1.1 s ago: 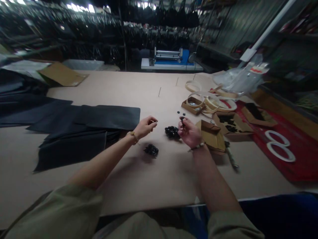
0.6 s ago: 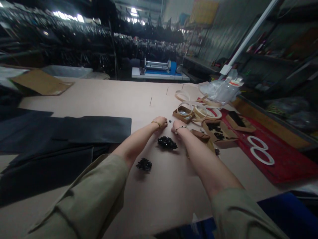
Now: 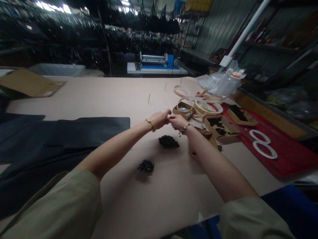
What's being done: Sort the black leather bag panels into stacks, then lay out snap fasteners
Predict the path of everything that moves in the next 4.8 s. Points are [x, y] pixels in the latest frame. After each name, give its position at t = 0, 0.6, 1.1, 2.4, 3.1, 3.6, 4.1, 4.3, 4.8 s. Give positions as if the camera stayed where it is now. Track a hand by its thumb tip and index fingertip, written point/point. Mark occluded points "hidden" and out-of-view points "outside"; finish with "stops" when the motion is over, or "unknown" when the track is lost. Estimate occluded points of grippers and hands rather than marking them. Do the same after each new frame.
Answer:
small heap of black snap fasteners: [146, 167] [146, 167] [146, 167] [146, 167] [146, 166] [150, 160] [153, 166] [154, 165] [155, 169]
round black snap fastener: hidden hidden [165, 121] [155, 122] stops
left hand: [168, 122]/[170, 114] [171, 119]/[165, 117] [168, 126]/[165, 120] [155, 123]/[156, 120] [148, 174]/[149, 165] [152, 171]/[151, 160] [143, 160]/[141, 157] [145, 163]/[141, 154] [148, 171]/[146, 163]
right hand: [164, 120]/[167, 123] [175, 120]/[178, 123] [179, 120]/[179, 120] [174, 129]/[173, 130] [145, 174]/[144, 160] [150, 171]/[149, 158] [152, 169]/[151, 163] [149, 173]/[147, 165] [145, 167]/[147, 160]

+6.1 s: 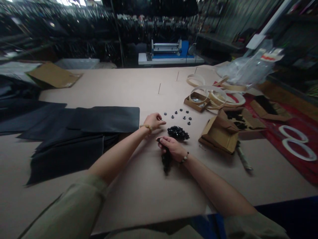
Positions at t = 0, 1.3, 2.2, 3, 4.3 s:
left hand: [165, 123]/[161, 121] [178, 126]/[177, 127] [179, 119]/[178, 118] [161, 125]/[162, 122] [169, 135]/[169, 130]
right hand: [160, 139]/[157, 140] [172, 134]/[166, 135] [173, 135]/[169, 137] [174, 135]/[171, 138] [169, 127]/[173, 125]

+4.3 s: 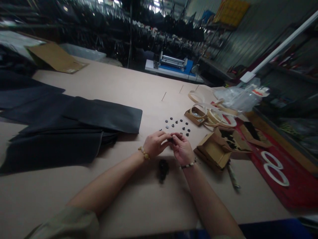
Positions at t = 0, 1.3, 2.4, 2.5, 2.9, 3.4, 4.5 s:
left hand: [172, 143]/[172, 138] [180, 124]/[178, 123] [181, 131]/[182, 129] [181, 131]/[181, 128] [189, 139]/[195, 135] [190, 144]/[191, 142] [160, 121]/[161, 121]
right hand: [173, 135]/[176, 134] [192, 137]/[195, 140] [185, 133]/[182, 132] [184, 133]/[182, 132] [190, 142]/[192, 138] unknown

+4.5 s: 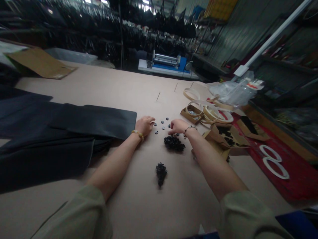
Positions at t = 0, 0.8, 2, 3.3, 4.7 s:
large heap of black snap fasteners: [174, 143] [174, 143] [174, 143] [186, 159] [187, 162]
left hand: [155, 123]/[156, 122] [186, 150]/[182, 142] [174, 146]/[175, 138] [176, 158]/[178, 153] [156, 140]/[154, 136]
right hand: [170, 133]/[173, 129] [186, 134]/[186, 132] [180, 142]/[180, 138] [180, 145]/[178, 144] [180, 138]/[176, 137]

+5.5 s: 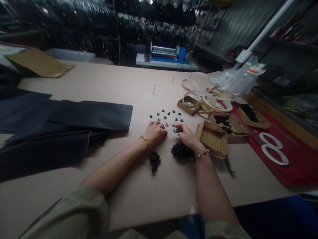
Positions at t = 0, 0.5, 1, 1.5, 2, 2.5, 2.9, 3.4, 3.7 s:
small heap of black snap fasteners: [155, 160] [155, 160] [155, 160] [155, 160] [154, 159] [151, 151] [154, 153] [163, 155] [192, 128]
left hand: [166, 135]/[166, 136] [168, 131]/[170, 128] [149, 123]/[151, 121] [160, 125]/[159, 124] [152, 144]/[149, 143] [147, 160]/[150, 152] [144, 151]/[142, 148] [157, 149]/[158, 145] [171, 118]/[172, 115]
right hand: [178, 132]/[174, 127] [173, 133]/[171, 130] [181, 135]/[176, 133] [184, 134]/[179, 132] [155, 162]/[153, 151] [145, 158]/[150, 150] [152, 148]/[148, 148] [158, 145]/[156, 149] [189, 118]/[185, 121]

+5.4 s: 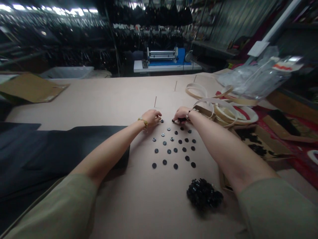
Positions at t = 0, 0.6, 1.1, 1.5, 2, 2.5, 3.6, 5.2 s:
small heap of black snap fasteners: [181, 119] [217, 132] [197, 160] [185, 166] [181, 169] [170, 180] [182, 179] [156, 212]
left hand: [160, 118]/[161, 117] [177, 123]/[177, 121] [216, 189]/[216, 175] [168, 184]/[167, 183] [177, 202]/[177, 183] [176, 211]/[176, 202] [152, 159]/[153, 151] unknown
right hand: [175, 121]/[178, 120] [221, 141]/[225, 130] [214, 184]/[209, 168] [202, 184]/[195, 181] [195, 184]/[187, 178] [179, 221]/[176, 201] [192, 211]/[188, 195] unknown

